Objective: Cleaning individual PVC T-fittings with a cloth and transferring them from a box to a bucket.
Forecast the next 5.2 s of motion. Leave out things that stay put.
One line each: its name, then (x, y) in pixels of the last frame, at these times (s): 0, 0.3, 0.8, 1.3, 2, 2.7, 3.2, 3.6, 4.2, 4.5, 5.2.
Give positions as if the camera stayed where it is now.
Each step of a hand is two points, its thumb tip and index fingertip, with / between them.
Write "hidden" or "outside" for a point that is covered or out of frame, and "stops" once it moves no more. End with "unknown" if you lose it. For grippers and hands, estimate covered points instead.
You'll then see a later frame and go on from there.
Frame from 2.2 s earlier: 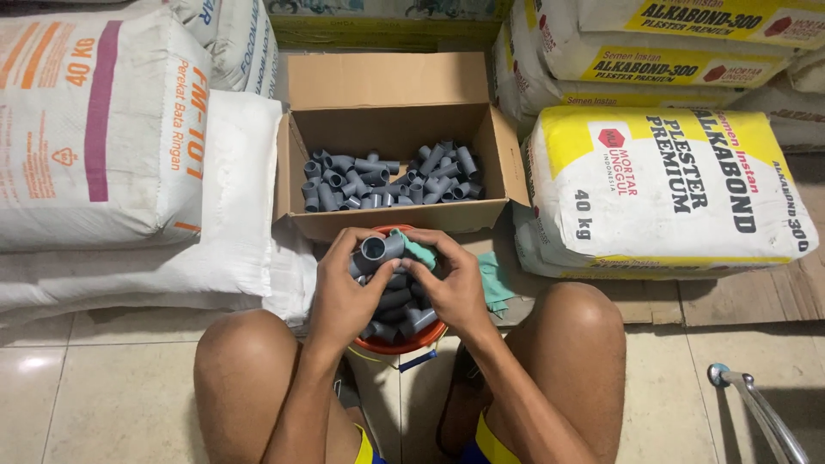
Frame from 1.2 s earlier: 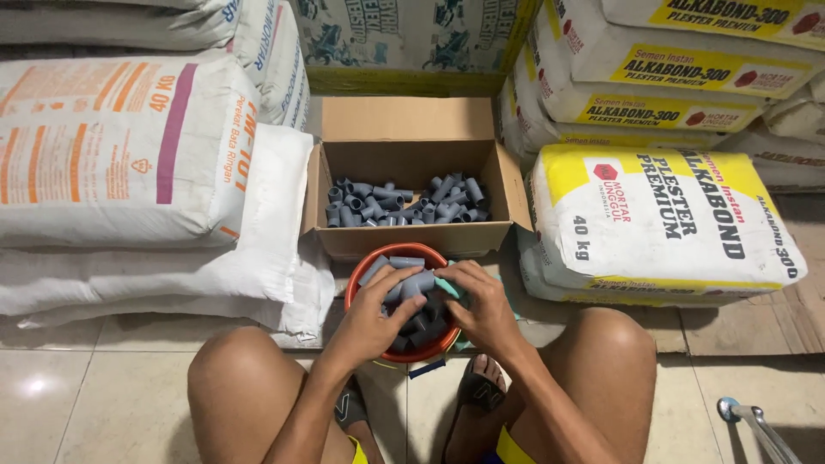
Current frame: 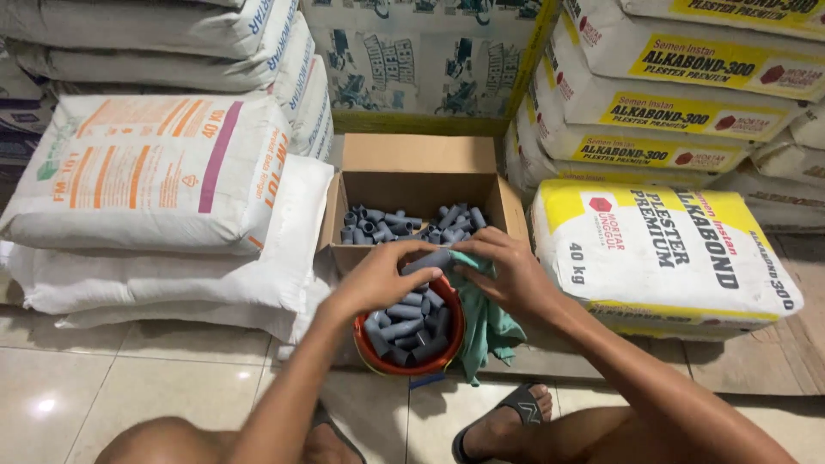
green cloth: (482, 316) (488, 312) (461, 306) (471, 278) (519, 229) (502, 234) (500, 237) (504, 240) (495, 256) (493, 251) (462, 237)
grey PVC T-fitting: (427, 263) (426, 273) (405, 261) (395, 251) (369, 267) (423, 278) (431, 292) (436, 292) stops
left hand: (440, 273)/(440, 251) (440, 280)/(439, 254) (424, 269)/(410, 237) (410, 264)/(391, 244) (380, 278)/(357, 263) (423, 294)/(444, 287) (415, 294)/(433, 295) (426, 302)/(439, 279) (410, 223)/(410, 213) (438, 244)/(435, 231) (426, 257)/(417, 240)
right hand: (459, 269)/(447, 249) (450, 277)/(444, 269) (435, 277)/(433, 264) (475, 251)/(465, 244) (530, 189)/(538, 186) (508, 200)/(511, 196) (508, 205)/(511, 202) (518, 212)/(521, 207) (515, 255)/(508, 248) (506, 250)/(506, 245) (452, 227)/(441, 216)

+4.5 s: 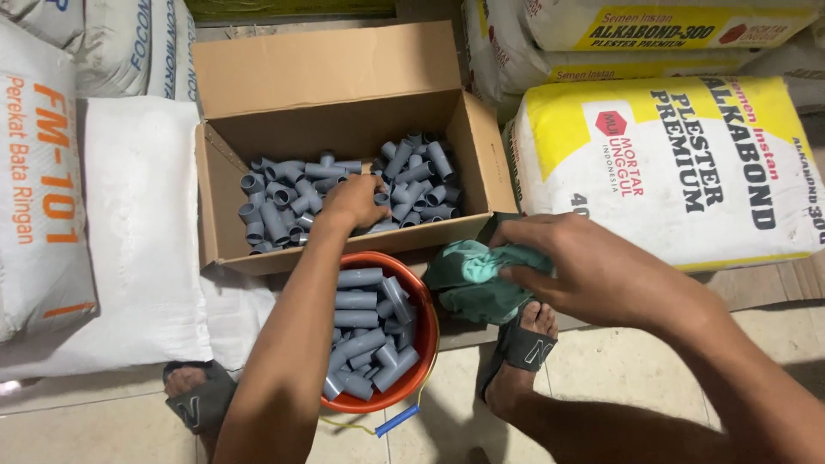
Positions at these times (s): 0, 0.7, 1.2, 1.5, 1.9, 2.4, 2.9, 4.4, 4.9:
green cloth: (480, 278) (432, 341) (371, 394) (408, 404) (412, 380) (435, 422) outside outside outside
grey PVC T-fitting: (376, 198) (366, 324) (354, 409) (383, 422) (426, 402) (429, 422) (419, 408) (397, 438) (401, 450)
left hand: (389, 214)/(384, 191) (368, 387)/(346, 330) (366, 448)/(332, 413) outside/(357, 397) (442, 444)/(395, 377) (453, 458)/(381, 370) (462, 459)/(369, 352) outside/(400, 399) outside/(418, 419)
right hand: (501, 278)/(499, 264) (409, 320)/(383, 302) (365, 404)/(343, 394) (396, 389)/(370, 379) (429, 404)/(402, 393) (437, 432)/(401, 422) outside outside outside

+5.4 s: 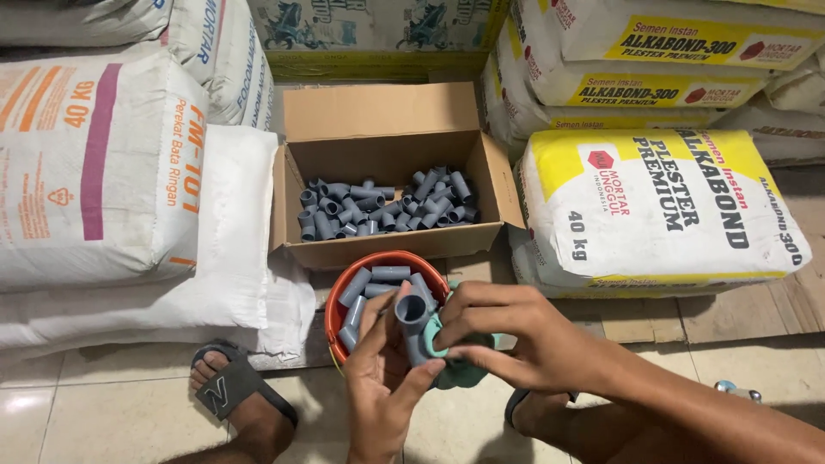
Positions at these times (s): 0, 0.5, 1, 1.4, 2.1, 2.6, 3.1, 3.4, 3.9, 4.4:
green cloth: (458, 356) (472, 340) (469, 349) (443, 355) (445, 369) (465, 321) (460, 353) (473, 297) (468, 345) (480, 357)
grey PVC T-fitting: (415, 327) (450, 355) (416, 332) (410, 311) (405, 310) (433, 327) (431, 306) (449, 330) (430, 317) (438, 320)
left hand: (439, 356)/(410, 288) (466, 390)/(439, 335) (449, 387)/(407, 332) (408, 356)/(397, 314) (395, 351)/(383, 300) (439, 365)/(413, 293) (441, 350)/(400, 304) (461, 368)/(415, 345) (464, 354)/(410, 282) (463, 359)/(414, 282)
right hand: (452, 354)/(438, 349) (463, 328)/(439, 332) (457, 354)/(447, 342) (435, 364)/(423, 354) (431, 359)/(422, 354) (458, 302)/(447, 299) (448, 331)/(441, 322) (467, 294)/(448, 291) (458, 343)/(448, 340) (462, 338)/(454, 340)

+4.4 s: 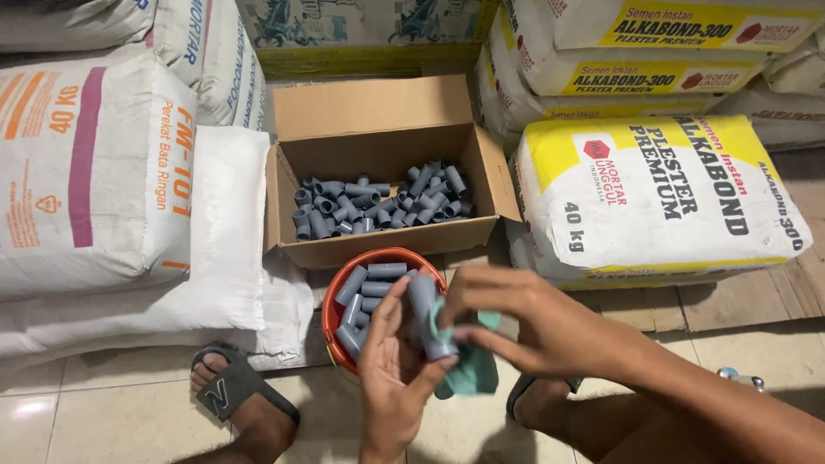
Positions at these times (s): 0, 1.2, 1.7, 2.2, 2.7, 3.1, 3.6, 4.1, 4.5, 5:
green cloth: (469, 354) (452, 359) (436, 354) (463, 338) (455, 309) (461, 322) (454, 326) (457, 329) (467, 345) (474, 340)
grey PVC T-fitting: (429, 317) (392, 329) (393, 330) (443, 345) (425, 318) (420, 313) (408, 304) (438, 322) (441, 318) (451, 332)
left hand: (455, 356)/(405, 280) (424, 346)/(363, 304) (388, 343)/(415, 290) (467, 377)/(433, 298) (461, 352)/(398, 286) (451, 352)/(392, 274) (429, 336)/(392, 288) (439, 333)/(415, 303) (417, 332)/(433, 310) (418, 356)/(431, 300)
right hand: (451, 335)/(444, 337) (428, 341)/(418, 328) (421, 361)/(411, 344) (446, 320)/(437, 312) (453, 321)/(426, 298) (449, 313)/(434, 260) (431, 327)/(428, 299) (449, 294)/(434, 294) (453, 305)/(461, 291) (453, 312)/(466, 300)

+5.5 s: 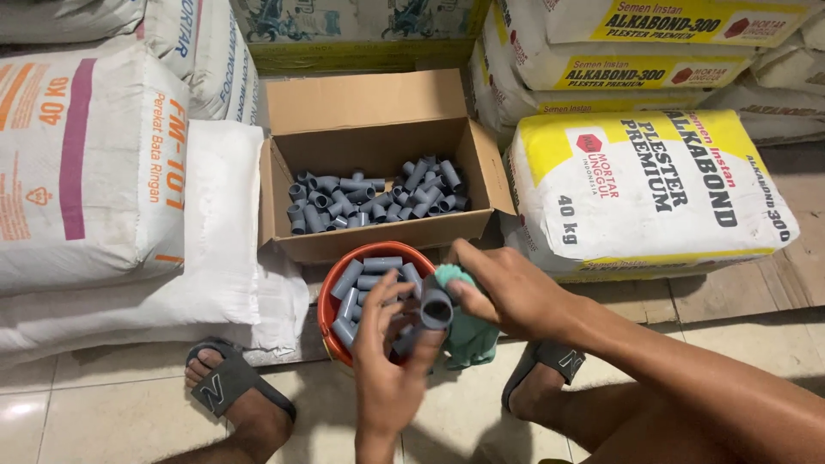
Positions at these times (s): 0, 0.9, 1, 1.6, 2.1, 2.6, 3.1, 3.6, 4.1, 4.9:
green cloth: (469, 325) (453, 322) (448, 336) (452, 314) (452, 311) (429, 302) (428, 304) (429, 316) (437, 302) (484, 296)
grey PVC T-fitting: (433, 309) (352, 275) (358, 248) (395, 266) (374, 288) (377, 310) (382, 319) (369, 300) (393, 326) (480, 318)
left hand: (437, 326)/(393, 270) (350, 273)/(391, 265) (348, 251)/(347, 228) (400, 310)/(386, 242) (385, 314)/(386, 258) (388, 330)/(374, 270) (393, 337)/(381, 275) (395, 336)/(373, 271) (417, 358)/(406, 286) (502, 329)/(470, 289)
right hand: (447, 287)/(461, 281) (362, 249)/(375, 247) (364, 228)/(361, 227) (390, 298)/(386, 282) (387, 299)/(381, 293) (388, 286)/(388, 265) (390, 302)/(386, 284) (388, 334)/(379, 320) (407, 292)/(402, 280) (498, 298)/(494, 294)

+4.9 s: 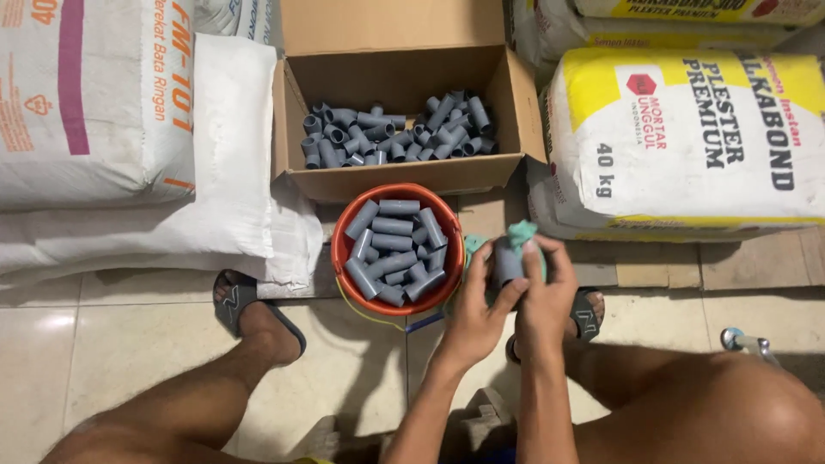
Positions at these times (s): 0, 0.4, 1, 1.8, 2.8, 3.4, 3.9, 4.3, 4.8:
green cloth: (513, 242) (470, 259) (468, 274) (467, 271) (472, 268) (475, 269) (471, 273) (478, 261) (474, 264)
grey PVC T-fitting: (508, 264) (446, 271) (397, 261) (414, 263) (404, 259) (407, 253) (391, 259) (396, 249) (408, 255)
left hand: (531, 277)/(500, 234) (451, 266)/(445, 244) (405, 270)/(394, 247) (387, 260)/(411, 244) (381, 264)/(401, 239) (382, 261)/(400, 238) (389, 268)/(364, 239) (396, 261)/(369, 238) (406, 263)/(381, 234)
right hand: (528, 246)/(523, 241) (465, 263)/(464, 256) (423, 282)/(423, 277) (421, 287)/(434, 289) (419, 274)/(418, 266) (417, 281)/(429, 261) (487, 254)/(500, 248) (430, 272)/(431, 250) (440, 273)/(447, 256)

